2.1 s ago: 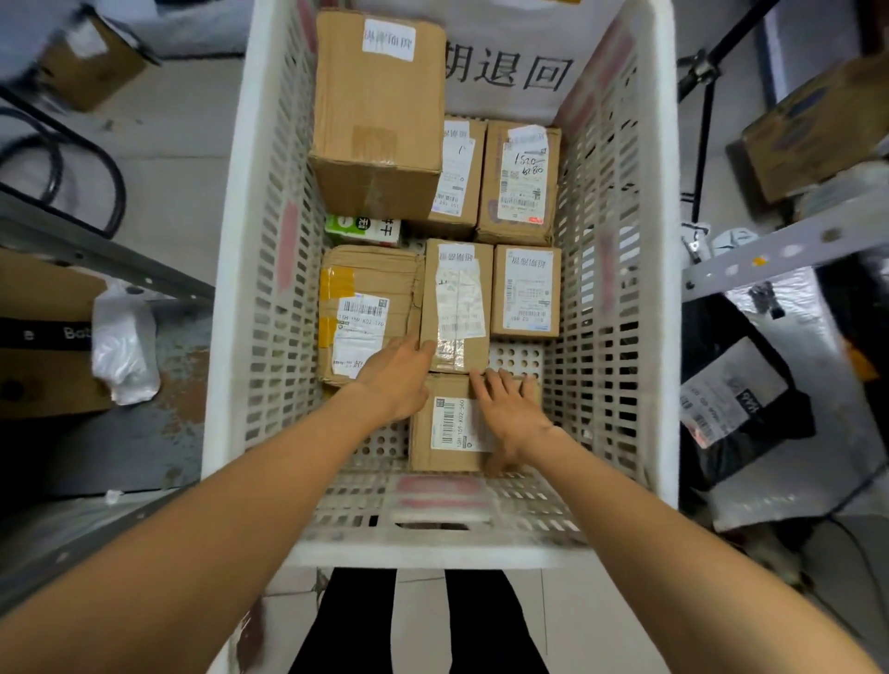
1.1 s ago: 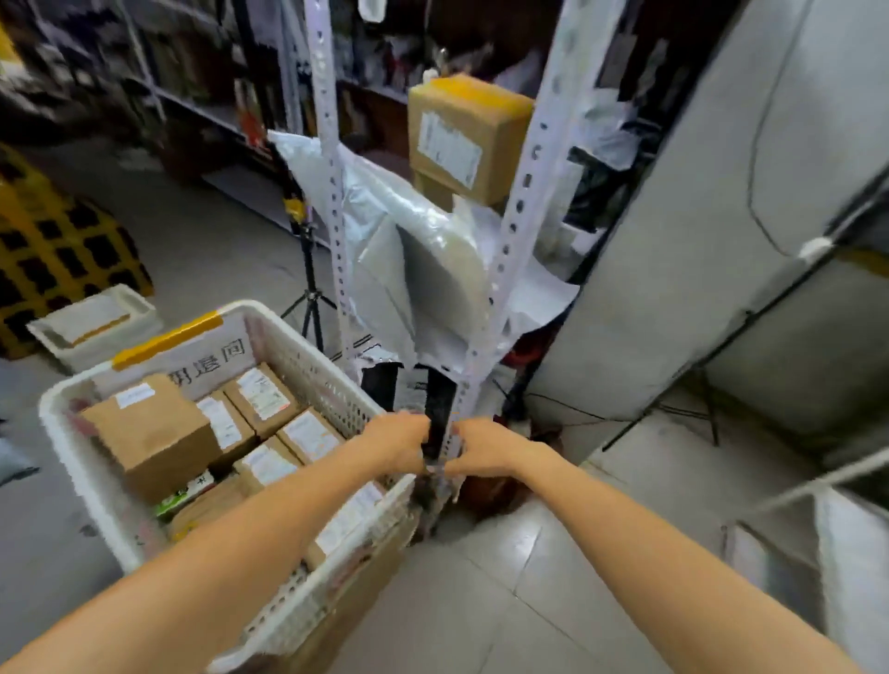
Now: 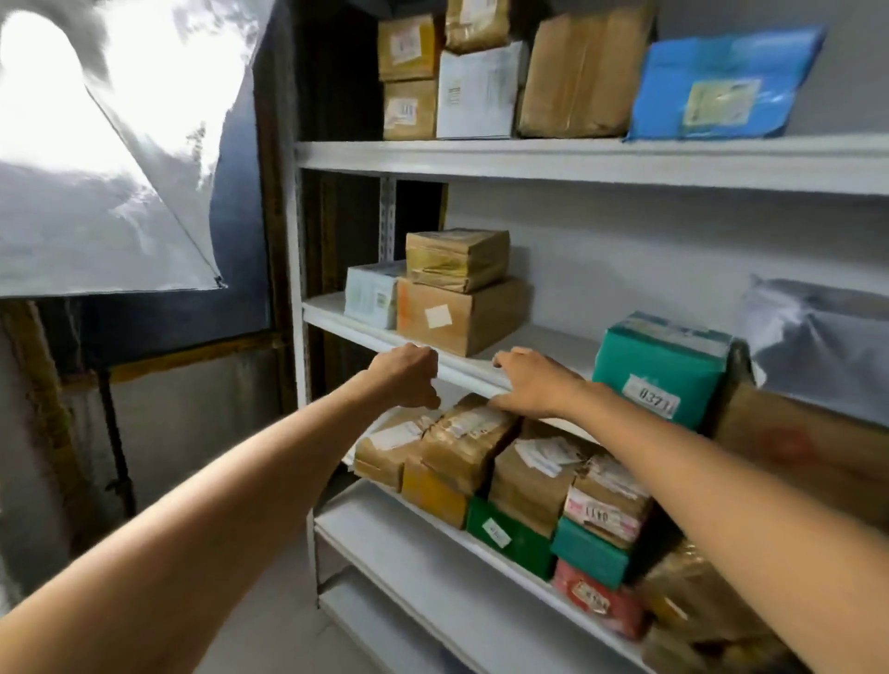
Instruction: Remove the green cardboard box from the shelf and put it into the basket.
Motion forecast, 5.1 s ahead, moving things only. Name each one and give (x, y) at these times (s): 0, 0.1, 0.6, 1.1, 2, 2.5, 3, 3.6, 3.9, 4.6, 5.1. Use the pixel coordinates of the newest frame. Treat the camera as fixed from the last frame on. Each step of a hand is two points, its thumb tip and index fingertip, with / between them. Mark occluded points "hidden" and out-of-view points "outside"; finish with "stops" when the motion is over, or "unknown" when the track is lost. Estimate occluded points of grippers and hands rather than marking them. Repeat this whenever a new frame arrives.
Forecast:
green and blue cardboard box: (661, 372) (661, 372) (661, 372) (645, 377) (611, 361) (616, 427) (655, 566) hidden hidden hidden hidden
left hand: (435, 399)/(430, 370) (465, 380)/(462, 356) (594, 354)/(598, 336) (624, 330)/(621, 346) (563, 376)/(578, 336) (553, 451)/(576, 392) (577, 587)/(614, 514) outside unknown
right hand: (483, 399)/(490, 364) (502, 387)/(514, 353) (642, 363)/(658, 347) (657, 351)/(700, 349) (614, 395)/(658, 343) (607, 485)/(658, 421) (643, 655)/(712, 567) unknown

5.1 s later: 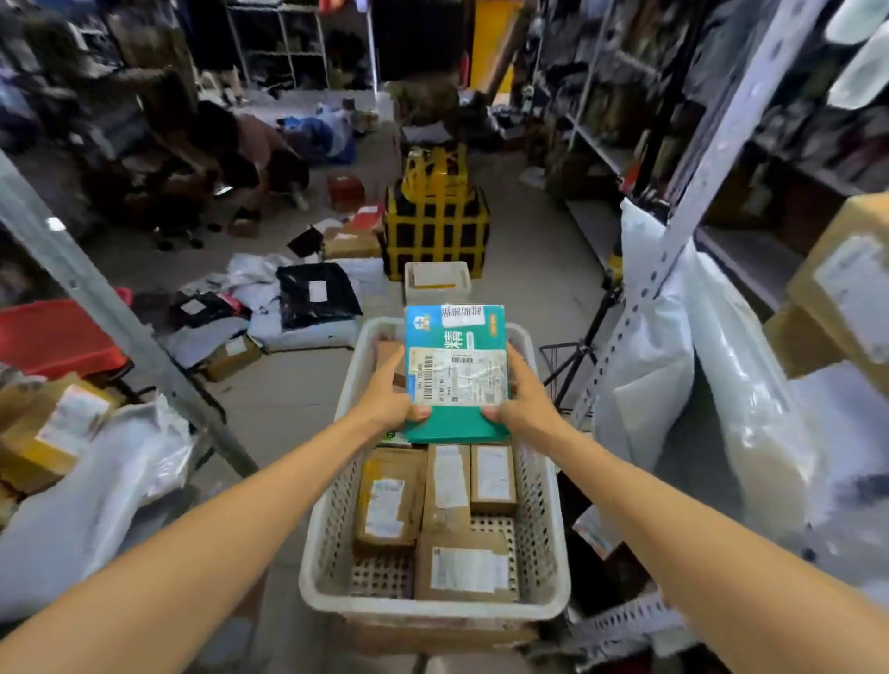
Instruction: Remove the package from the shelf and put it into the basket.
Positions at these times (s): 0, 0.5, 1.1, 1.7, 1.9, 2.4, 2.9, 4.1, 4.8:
green and blue cardboard box: (456, 372) (470, 403) (462, 389) stops
left hand: (428, 414)/(416, 347) (439, 413)/(442, 370) (441, 394)/(440, 375) (430, 367)/(438, 355) (433, 377)/(441, 362) (524, 508)/(543, 491) unknown
right hand: (481, 411)/(492, 344) (469, 413)/(490, 379) (461, 397)/(479, 380) (456, 383)/(469, 364) (458, 393)/(469, 371) (548, 552)/(591, 541) unknown

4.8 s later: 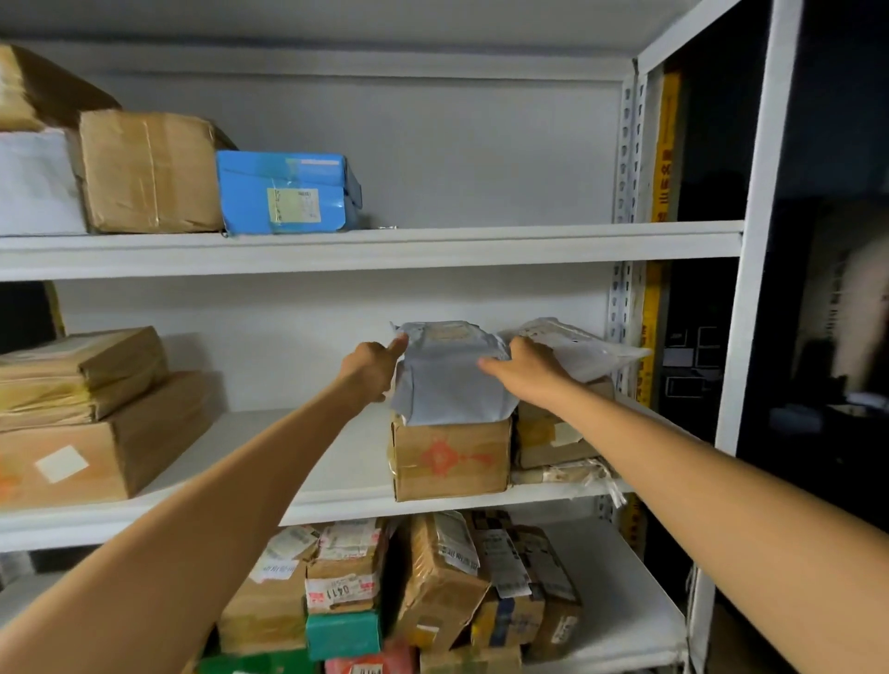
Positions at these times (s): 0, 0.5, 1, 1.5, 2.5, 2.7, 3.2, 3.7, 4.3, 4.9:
gray plastic mailer package: (451, 372) (431, 389) (430, 386) (442, 410) outside outside hidden hidden hidden hidden
left hand: (403, 329)/(401, 368) (406, 356)/(396, 377) (410, 406)/(401, 393) (419, 502)/(412, 425) outside/(854, 486) outside outside unknown
right hand: (481, 360)/(505, 371) (453, 346)/(488, 353) (441, 420)/(479, 376) (470, 493)/(483, 417) outside outside unknown

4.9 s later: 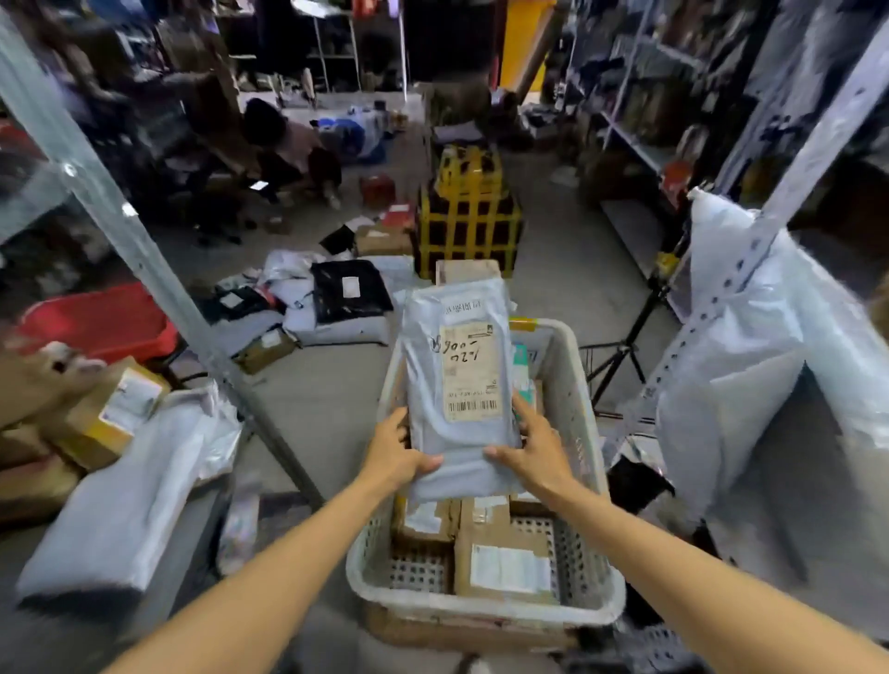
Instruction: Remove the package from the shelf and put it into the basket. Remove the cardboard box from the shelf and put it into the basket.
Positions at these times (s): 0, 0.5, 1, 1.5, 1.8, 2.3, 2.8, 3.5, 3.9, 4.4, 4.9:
gray plastic mailer package: (460, 389) (446, 514) (436, 492) (431, 488) (430, 489) (430, 489) (430, 489) hidden hidden hidden hidden
left hand: (449, 468)/(420, 417) (425, 538)/(421, 501) (413, 502)/(407, 478) (411, 521)/(406, 472) (423, 477)/(427, 461) (472, 401)/(471, 374) (713, 635)/(722, 570) unknown
right hand: (483, 453)/(503, 393) (464, 533)/(477, 495) (444, 511)/(456, 480) (441, 515)/(460, 488) (440, 483)/(453, 461) (487, 425)/(502, 393) outside unknown

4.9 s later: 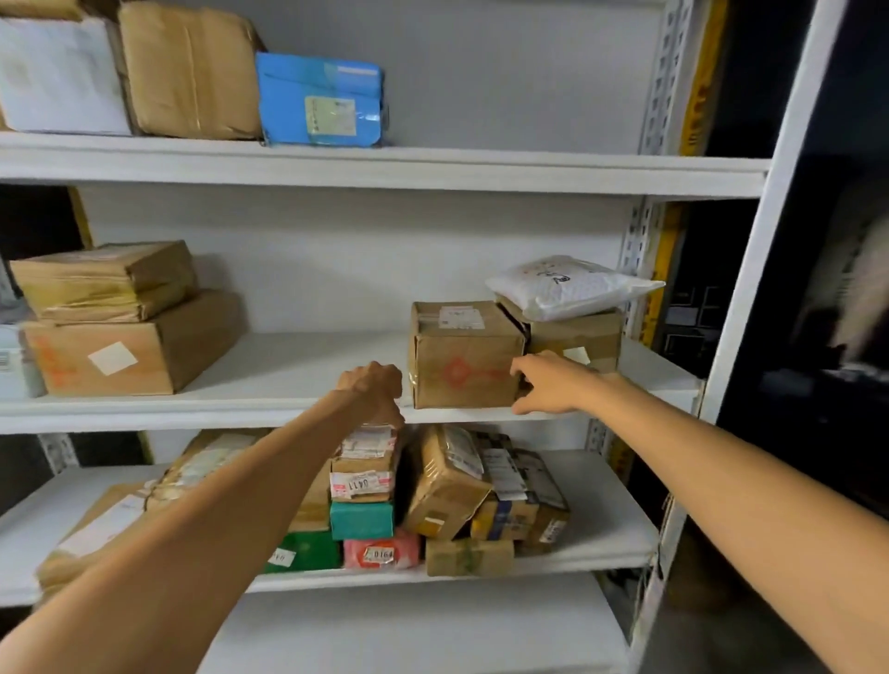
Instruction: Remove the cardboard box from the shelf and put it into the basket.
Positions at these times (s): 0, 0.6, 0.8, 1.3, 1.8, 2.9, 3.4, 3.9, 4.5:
brown cardboard box with red logo: (467, 354) (465, 343) (460, 342) (391, 338) (394, 330) (397, 334) (398, 335) (371, 340) (378, 408)
left hand: (405, 416)/(400, 387) (403, 362)/(398, 348) (430, 326)/(411, 326) (371, 333)/(365, 330) (389, 340)/(378, 339) (386, 393)/(364, 329) (389, 392)/(347, 338) (387, 391)/(375, 350) (419, 456)/(406, 385)
right hand: (510, 409)/(511, 370) (509, 361)/(520, 326) (497, 362)/(519, 337) (442, 341)/(461, 339) (420, 336)/(440, 338) (426, 385)/(469, 328) (437, 383)/(472, 330) (434, 397)/(470, 345) (489, 474)/(535, 401)

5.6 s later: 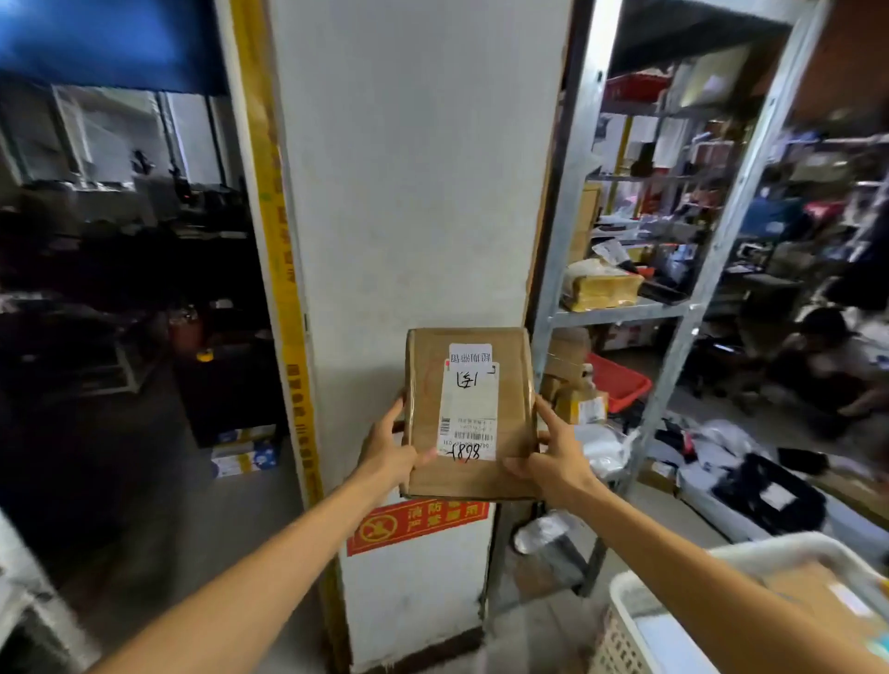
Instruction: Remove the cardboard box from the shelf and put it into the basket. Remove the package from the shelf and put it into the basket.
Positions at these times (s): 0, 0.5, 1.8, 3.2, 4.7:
brown cardboard box with red logo: (471, 413) (727, 465) outside (799, 659) hidden
left hand: (438, 454)/(405, 393) (682, 486)/(658, 427) outside (804, 643)/(846, 658) unknown
right hand: (511, 470)/(521, 390) (752, 531)/(794, 467) outside (814, 667)/outside unknown

